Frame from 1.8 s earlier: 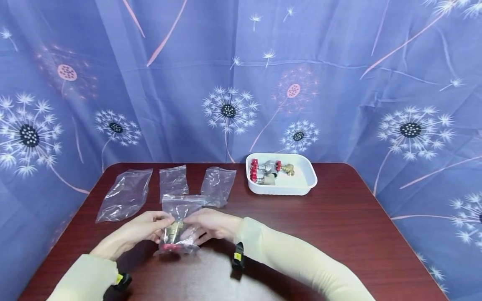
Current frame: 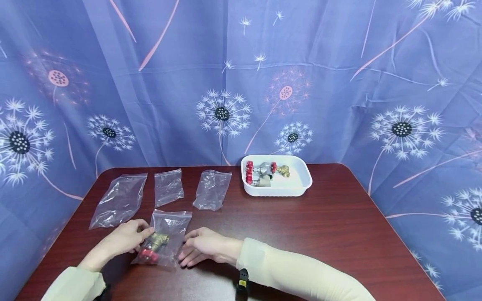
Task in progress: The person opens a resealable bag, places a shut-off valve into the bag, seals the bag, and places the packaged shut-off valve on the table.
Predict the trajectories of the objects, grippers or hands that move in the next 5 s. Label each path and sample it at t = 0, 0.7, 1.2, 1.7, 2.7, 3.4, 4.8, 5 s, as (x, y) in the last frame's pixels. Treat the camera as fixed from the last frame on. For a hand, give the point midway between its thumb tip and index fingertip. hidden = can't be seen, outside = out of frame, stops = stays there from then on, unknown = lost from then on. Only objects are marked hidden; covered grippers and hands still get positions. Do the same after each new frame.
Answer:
large clear resealable bag: (120, 201) (120, 201) (122, 199) (127, 199) (197, 181) (217, 195) (225, 208) (226, 208)
left hand: (154, 231) (114, 196) (106, 196) (116, 205) (184, 183) (204, 193) (226, 196) (223, 198)
right hand: (184, 244) (202, 247) (223, 225) (229, 209) (234, 166) (236, 169) (225, 189) (226, 187)

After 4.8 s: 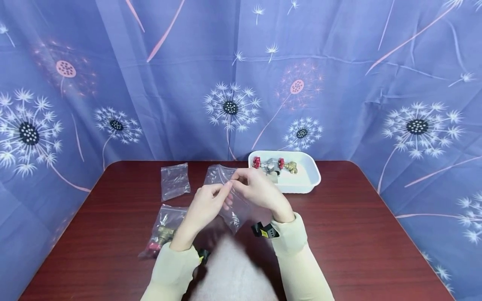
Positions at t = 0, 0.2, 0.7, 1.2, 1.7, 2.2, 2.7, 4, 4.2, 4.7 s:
large clear resealable bag: (234, 205) (235, 204) (234, 209) (228, 213) (228, 214) stops
left hand: (234, 192) (231, 194) (225, 209) (225, 207) (216, 195) (215, 201) stops
right hand: (234, 185) (235, 184) (244, 178) (243, 181) (240, 186) (245, 173) (274, 152) (275, 161) stops

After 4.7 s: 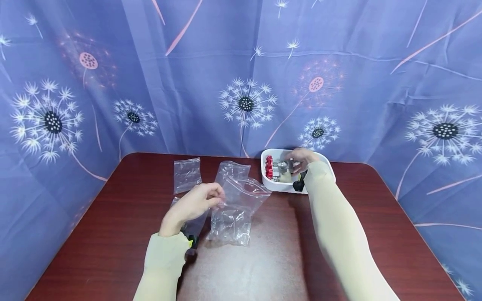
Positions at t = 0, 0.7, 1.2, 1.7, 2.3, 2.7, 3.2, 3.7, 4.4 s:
silver shut-off valve with large red handwheel: (280, 165) (280, 161) (280, 151) (268, 155) (257, 177) (253, 182) (247, 194) (247, 199) (243, 205)
left hand: (226, 201) (226, 201) (226, 202) (227, 202) (229, 202) (229, 201) (238, 194) (248, 189) (248, 182)
right hand: (287, 160) (287, 154) (290, 140) (281, 140) (267, 161) (262, 168) (254, 178) (250, 184) (249, 187)

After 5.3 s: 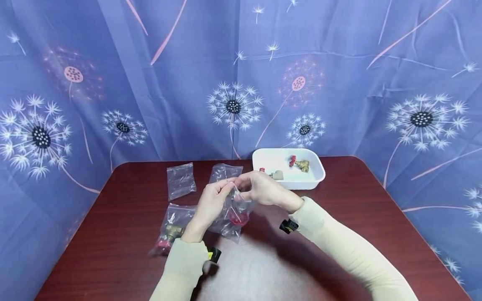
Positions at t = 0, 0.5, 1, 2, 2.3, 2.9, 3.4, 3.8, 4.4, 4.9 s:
large clear resealable bag: (232, 211) (234, 206) (237, 206) (242, 211) (243, 211) (247, 213) (246, 209) (246, 206) (250, 203) (246, 205)
silver shut-off valve with large red handwheel: (240, 210) (235, 210) (236, 211) (246, 223) (249, 223) (253, 226) (250, 222) (249, 217) (251, 214) (242, 217)
left hand: (238, 181) (237, 181) (236, 181) (231, 183) (226, 183) (231, 203) (225, 187) (223, 181) (229, 185) (230, 189)
right hand: (236, 195) (255, 182) (261, 198) (266, 194) (266, 192) (264, 191) (266, 190) (268, 187) (271, 185) (270, 188)

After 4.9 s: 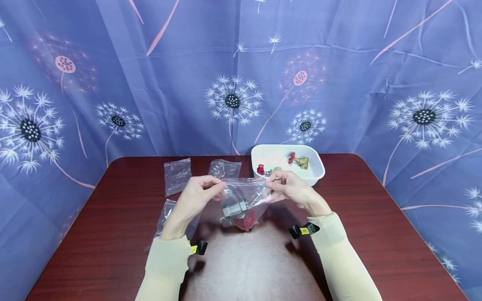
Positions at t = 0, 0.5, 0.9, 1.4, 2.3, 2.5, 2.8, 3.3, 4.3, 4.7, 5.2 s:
right hand: (269, 186) (269, 185) (270, 185) (261, 176) (236, 184) (234, 185) (232, 186) (234, 187) (229, 185) (229, 184) (234, 186)

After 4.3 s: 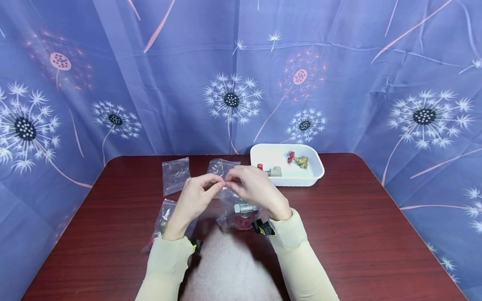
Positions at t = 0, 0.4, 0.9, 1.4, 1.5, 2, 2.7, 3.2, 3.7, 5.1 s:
right hand: (228, 185) (228, 184) (232, 186) (236, 187) (236, 188) (238, 188) (237, 188) (242, 189) (246, 190) (254, 192)

